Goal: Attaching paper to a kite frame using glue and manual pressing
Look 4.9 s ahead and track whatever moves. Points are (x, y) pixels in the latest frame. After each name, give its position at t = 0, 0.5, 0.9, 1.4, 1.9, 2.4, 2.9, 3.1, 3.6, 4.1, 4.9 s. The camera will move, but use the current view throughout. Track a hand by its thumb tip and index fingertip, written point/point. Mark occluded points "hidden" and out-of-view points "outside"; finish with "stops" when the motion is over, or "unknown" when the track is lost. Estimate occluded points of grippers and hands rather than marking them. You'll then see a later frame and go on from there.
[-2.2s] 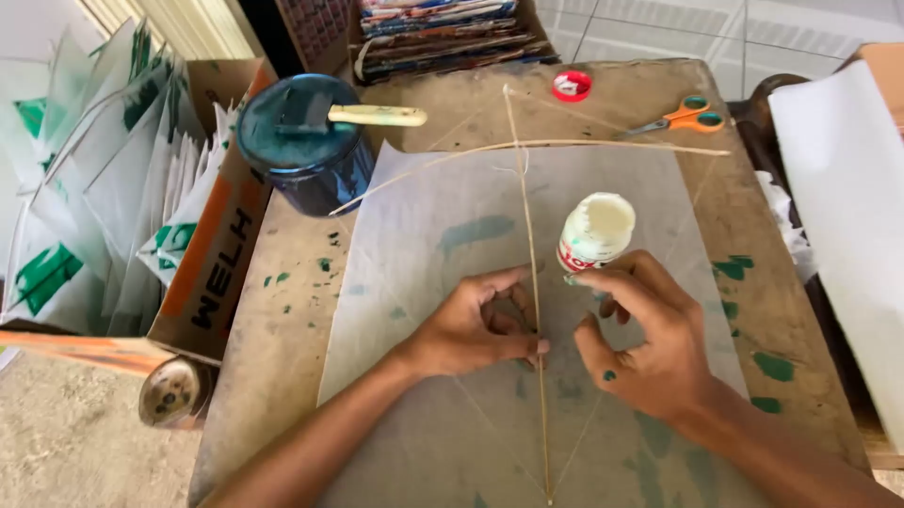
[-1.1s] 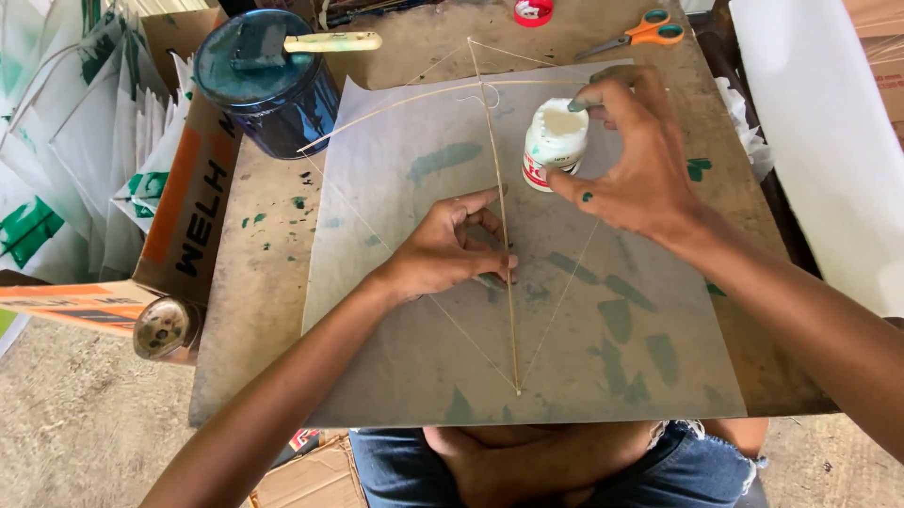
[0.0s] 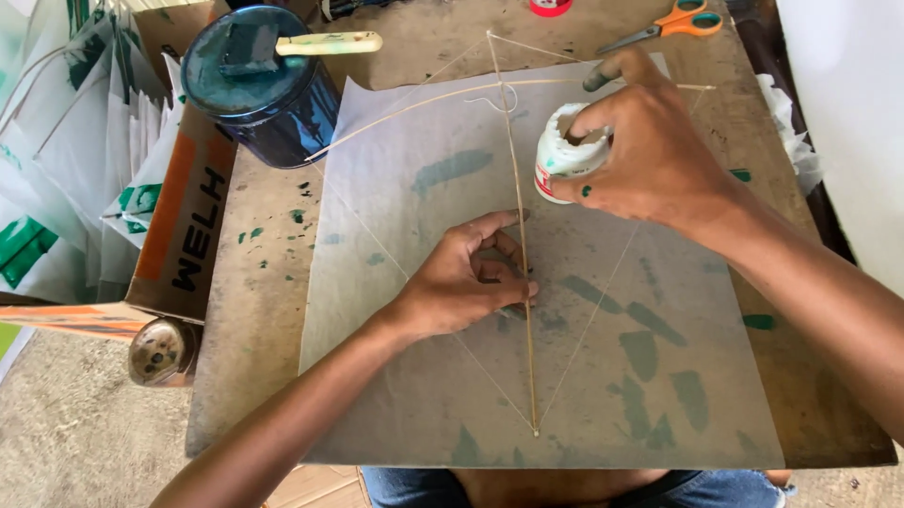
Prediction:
bamboo and string kite frame: (518, 198) (534, 196) (536, 212) (539, 207) (536, 214) (538, 205) (537, 207) (536, 204) (534, 201) (536, 194) (537, 190)
left hand: (537, 288)/(529, 218) (545, 292)/(544, 220) (549, 294)/(545, 222) (552, 295)/(544, 221) (552, 325)/(541, 217) (551, 326)/(540, 224) (549, 325)/(541, 224) (547, 326)/(541, 222) (545, 327)/(539, 223) (547, 324)/(552, 222) (553, 326)/(546, 223)
right hand: (555, 194)/(579, 170) (549, 199)/(587, 182) (540, 201)/(579, 175) (547, 203)/(589, 179) (542, 196)/(596, 186) (544, 199)/(561, 160) (547, 200)/(562, 169) (549, 203)/(566, 171) (574, 203)/(586, 134) (581, 276)/(553, 253) (580, 277)/(557, 256)

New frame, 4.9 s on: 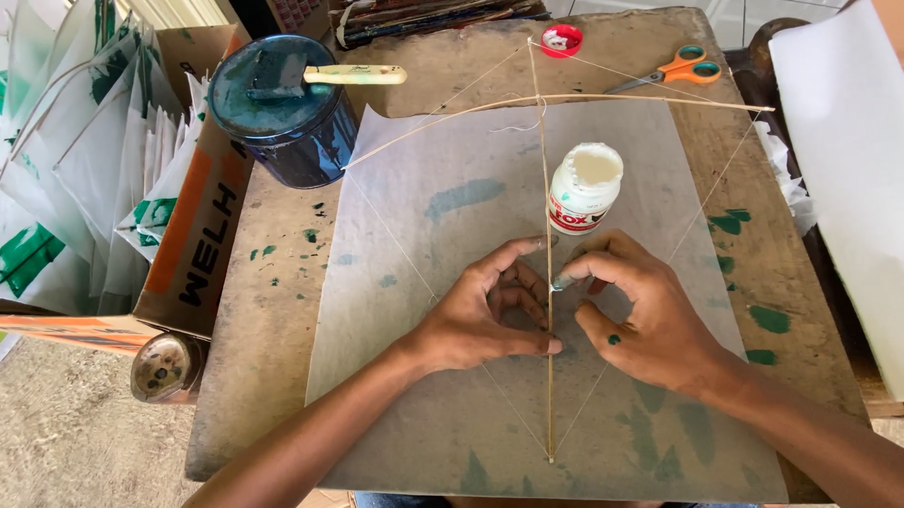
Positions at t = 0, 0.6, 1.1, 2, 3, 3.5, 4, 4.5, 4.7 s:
left hand: (563, 351)/(555, 250) (562, 350)/(555, 249) (559, 352)/(553, 252) (555, 356)/(560, 248) (544, 334)/(556, 244) (536, 296)/(552, 243) (548, 318)/(551, 244) stops
right hand: (587, 304)/(566, 282) (591, 303)/(570, 275) (630, 259)/(623, 186) (589, 320)/(556, 289) (598, 338)/(552, 310) (596, 347)/(548, 329) (596, 351)/(544, 337) (587, 359)/(548, 348) (585, 356)/(550, 359)

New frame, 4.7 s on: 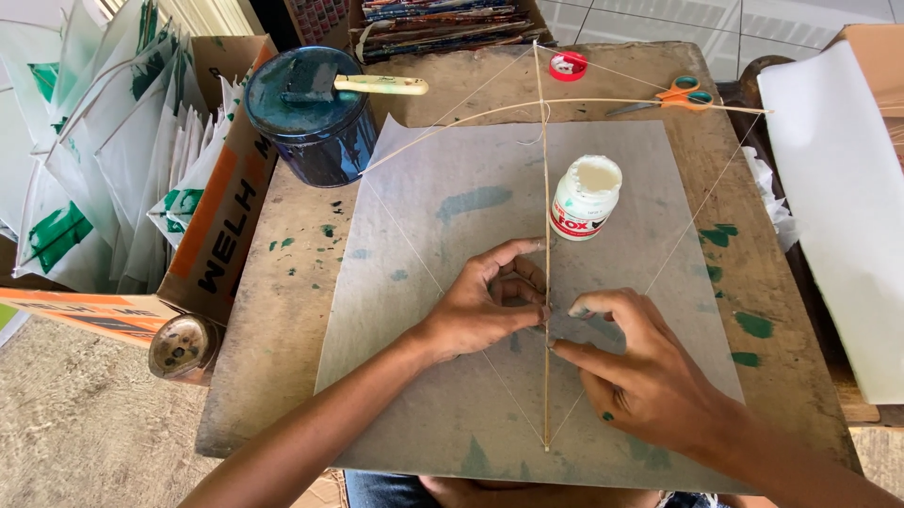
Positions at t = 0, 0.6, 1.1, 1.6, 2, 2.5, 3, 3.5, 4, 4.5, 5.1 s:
left hand: (551, 316)/(555, 247) (551, 315)/(557, 248) (536, 300)/(555, 248) (543, 306)/(550, 249) (551, 317)/(555, 246) (552, 316)/(556, 245) (551, 318)/(554, 244) (550, 316)/(553, 242) (543, 315)/(554, 243) stops
right hand: (587, 348)/(555, 349) (597, 313)/(567, 279) (597, 325)/(552, 291) (584, 357)/(540, 338) (582, 359)/(542, 350) (584, 359)/(545, 351) (587, 333)/(556, 297) (595, 345)/(555, 336) (591, 362)/(550, 359) (597, 341)/(550, 306) (574, 366)/(538, 362)

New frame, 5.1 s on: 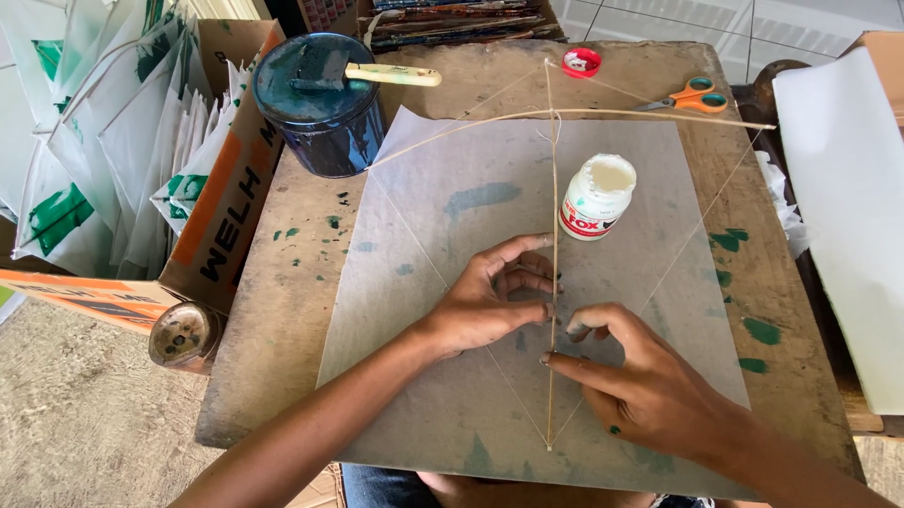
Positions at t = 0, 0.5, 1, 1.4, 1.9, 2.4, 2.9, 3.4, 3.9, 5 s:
bamboo and string kite frame: (555, 226) (561, 242) (565, 248) (573, 244) (576, 244) (576, 246) (567, 245) (574, 252) (586, 233) (609, 222)
left hand: (551, 313)/(562, 239) (560, 307)/(562, 249) (549, 302)/(546, 245) (551, 306)/(553, 250) (571, 324)/(570, 256) (568, 333)/(571, 259) (555, 334)/(557, 281) (569, 355)/(577, 287) (579, 353)/(587, 283) (586, 332)/(605, 262)
right hand: (583, 367)/(547, 362) (594, 349)/(563, 318) (571, 464)/(561, 347) (572, 442)/(561, 355) (578, 448)/(566, 365) (577, 449)/(566, 369) (564, 445)/(552, 369) (573, 455)/(555, 377) (576, 451)/(553, 392) (585, 443)/(574, 372)

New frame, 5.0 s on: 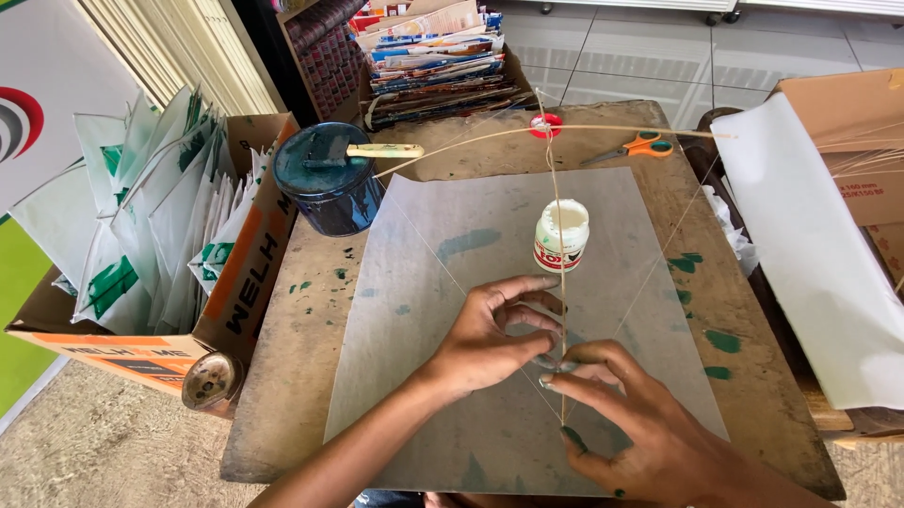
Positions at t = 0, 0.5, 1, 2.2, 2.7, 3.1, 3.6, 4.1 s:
bamboo and string kite frame: (561, 247) (535, 220) (534, 232) (534, 214) stops
left hand: (553, 340)/(564, 281) (528, 305)/(534, 257) (508, 323)/(502, 321) (535, 322)/(544, 304) (543, 342)/(546, 306) (544, 340)/(546, 311) (540, 324)/(539, 318) (544, 340)/(544, 308)
right hand: (564, 443)/(543, 374) (540, 380)/(516, 323) (538, 353)/(526, 295) (569, 272)/(575, 218) (554, 258)/(561, 229) (542, 256)/(584, 259) (546, 258)/(558, 237) (580, 292)/(557, 276)

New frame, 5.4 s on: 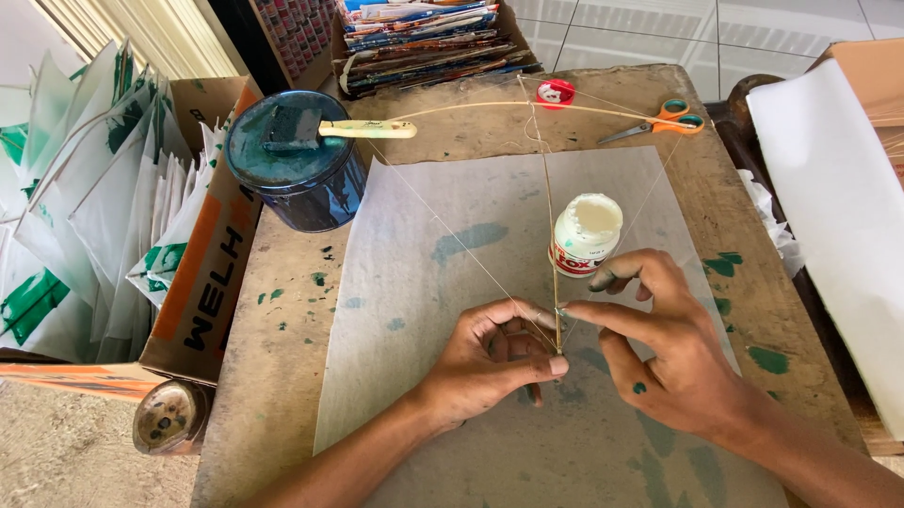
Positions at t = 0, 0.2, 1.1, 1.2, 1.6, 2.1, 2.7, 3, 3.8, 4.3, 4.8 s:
left hand: (563, 367)/(557, 335) (563, 367)/(558, 334) (564, 368)/(559, 333) (563, 365)/(559, 332) (563, 366)/(560, 337) (560, 369)/(556, 338) (561, 371)/(557, 337) (562, 372)/(557, 340) (564, 373)/(558, 340) (540, 331)/(558, 332) (547, 334)/(549, 338)
right hand: (618, 317)/(564, 307) (614, 313)/(563, 293) (616, 309)/(567, 276) (615, 315)/(563, 285) (607, 336)/(563, 321) (605, 345)/(561, 341) (597, 277)/(602, 221) (567, 265)/(576, 239) (566, 267)/(592, 265) (621, 333)/(581, 316) (612, 337)/(563, 347)

